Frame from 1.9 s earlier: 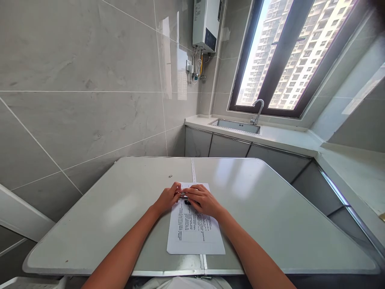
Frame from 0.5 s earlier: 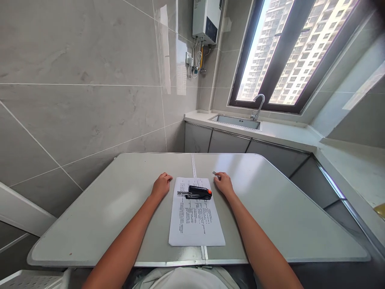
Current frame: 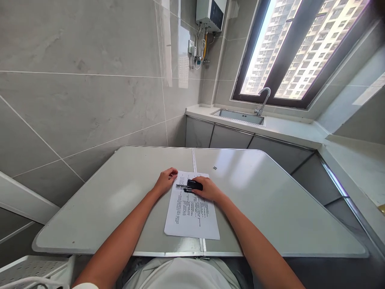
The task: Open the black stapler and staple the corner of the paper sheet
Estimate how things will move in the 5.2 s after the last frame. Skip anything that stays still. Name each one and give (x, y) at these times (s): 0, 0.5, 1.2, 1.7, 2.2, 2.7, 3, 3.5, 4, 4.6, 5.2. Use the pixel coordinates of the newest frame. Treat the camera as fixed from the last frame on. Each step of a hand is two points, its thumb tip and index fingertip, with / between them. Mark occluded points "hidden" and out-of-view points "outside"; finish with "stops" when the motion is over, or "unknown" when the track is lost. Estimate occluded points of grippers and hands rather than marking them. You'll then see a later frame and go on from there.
black stapler: (193, 185) (194, 186) (194, 186) (197, 186) (194, 184) (216, 171) (215, 174) (213, 176) (208, 175) stops
printed paper sheet: (192, 206) (192, 206) (192, 206) (192, 206) (192, 206) (196, 205) (194, 202) (188, 215) (201, 219) (197, 216) (196, 216)
left hand: (177, 176)/(179, 175) (184, 187)/(187, 182) (185, 190)/(185, 190) (183, 189)/(181, 178) (186, 181)/(185, 176) (193, 199)/(197, 185) (190, 194)/(192, 182) (192, 199)/(196, 190) (200, 201)/(202, 187) (196, 199)/(204, 186) (196, 199)/(205, 186)
right hand: (193, 191)/(192, 184) (194, 191)/(193, 186) (193, 191)/(193, 186) (196, 192)/(196, 186) (191, 189)/(192, 184) (215, 173)/(216, 171) (213, 179)/(214, 176) (209, 179)/(208, 174) (206, 176)/(203, 173) stops

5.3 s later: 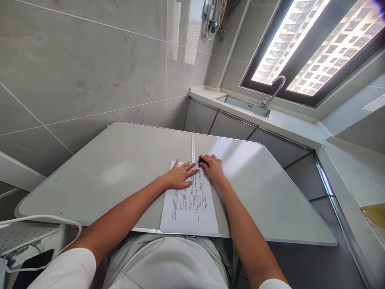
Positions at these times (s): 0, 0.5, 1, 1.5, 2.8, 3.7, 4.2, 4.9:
black stapler: (202, 161) (202, 163) (217, 157) (186, 172) (224, 183) (224, 183) (224, 183) (169, 170)
printed paper sheet: (189, 198) (189, 197) (189, 199) (217, 197) (217, 197) (217, 197) (206, 195) (166, 189)
left hand: (191, 183)/(201, 171) (191, 183)/(201, 172) (192, 183)/(200, 172) (170, 156)/(175, 158) (159, 151)/(161, 152) (198, 186)/(201, 172) (186, 186)/(189, 171) (143, 179)/(153, 162)
right hand: (201, 161)/(198, 158) (201, 164)/(198, 164) (218, 160)/(217, 156) (186, 177)/(186, 175) (235, 166)/(237, 172) (236, 166)/(237, 171) (217, 173)/(217, 177) (171, 179)/(176, 176)

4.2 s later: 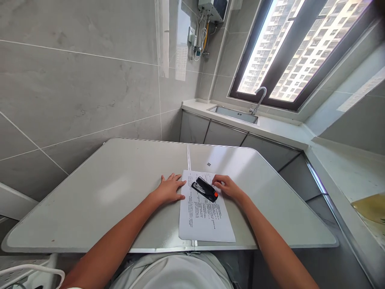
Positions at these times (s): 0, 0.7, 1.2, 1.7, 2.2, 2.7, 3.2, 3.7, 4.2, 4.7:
black stapler: (205, 189) (165, 183) (163, 186) stops
printed paper sheet: (205, 206) (164, 203) (158, 204) stops
left hand: (184, 198)/(186, 182) (140, 195)/(150, 176) unknown
right hand: (213, 182)/(214, 186) (169, 192)/(173, 188) (183, 179)/(182, 175) (211, 167)/(206, 167) (173, 157)/(170, 152) (194, 164)/(193, 166) (219, 170)/(219, 175) stops

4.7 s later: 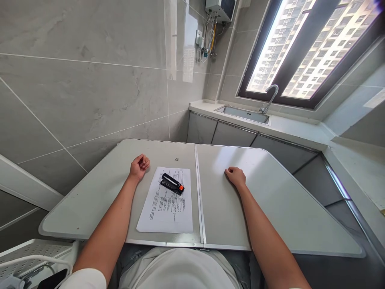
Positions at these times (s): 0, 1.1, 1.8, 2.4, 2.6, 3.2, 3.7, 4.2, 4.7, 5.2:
black stapler: (172, 184) (174, 185) (174, 185) (185, 184) (189, 184) (191, 184) (194, 186) (191, 186) (202, 182) (203, 183)
printed paper sheet: (168, 201) (168, 201) (169, 203) (184, 202) (188, 205) (194, 199) (198, 200) stops
left hand: (145, 155)/(142, 163) (173, 188)/(179, 177) (173, 190)/(176, 184) (186, 188)/(186, 183) (191, 189)/(190, 184) (193, 189)/(191, 184) (197, 190)/(195, 183) (187, 195)/(190, 183) stops
right hand: (227, 171)/(229, 176) (190, 178)/(190, 174) (188, 180)/(190, 180) (201, 185)/(201, 185) (207, 189)/(206, 189) (212, 185)/(211, 182) (216, 187)/(218, 184) (197, 189)/(197, 181) (207, 184)/(203, 177) (220, 176)/(217, 185)

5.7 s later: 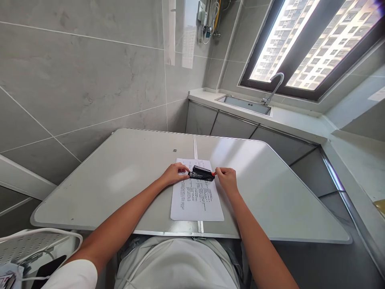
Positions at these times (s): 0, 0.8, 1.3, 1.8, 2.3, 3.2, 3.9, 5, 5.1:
left hand: (189, 177)/(190, 173) (189, 177)/(190, 173) (186, 171)/(185, 165) (184, 165)/(188, 164) (183, 164)/(187, 162) (177, 157)/(179, 157) (182, 169)/(185, 169) (173, 161)/(176, 153) (173, 162)/(177, 153)
right hand: (219, 171)/(217, 179) (215, 167)/(214, 175) (206, 174)/(204, 168) (206, 177)/(197, 175) (205, 178)/(195, 177) (204, 175)/(206, 169) (203, 175)/(205, 166) (225, 159)/(223, 161) (225, 159)/(223, 160)

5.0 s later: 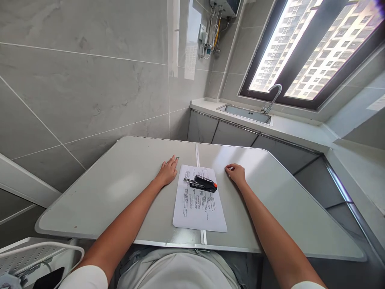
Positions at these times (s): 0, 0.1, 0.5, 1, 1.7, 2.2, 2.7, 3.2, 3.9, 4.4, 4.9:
left hand: (176, 168)/(179, 160) (176, 169)/(180, 161) (174, 167)/(179, 163) (173, 164)/(176, 168) (183, 168)/(182, 167) (187, 176)/(188, 171) (190, 180)/(192, 180) (191, 182)/(192, 181) (191, 182)/(192, 182) (189, 182)/(192, 181) (191, 186)/(192, 190)
right hand: (228, 167)/(226, 169) (227, 167)/(226, 168) (229, 166)/(225, 164) (215, 172)/(211, 173) (203, 178)/(201, 178) (199, 185)/(200, 179) (199, 185)/(200, 180) (199, 185)/(200, 181) (199, 185)/(200, 181) (202, 184)/(203, 179) (202, 190)/(201, 185)

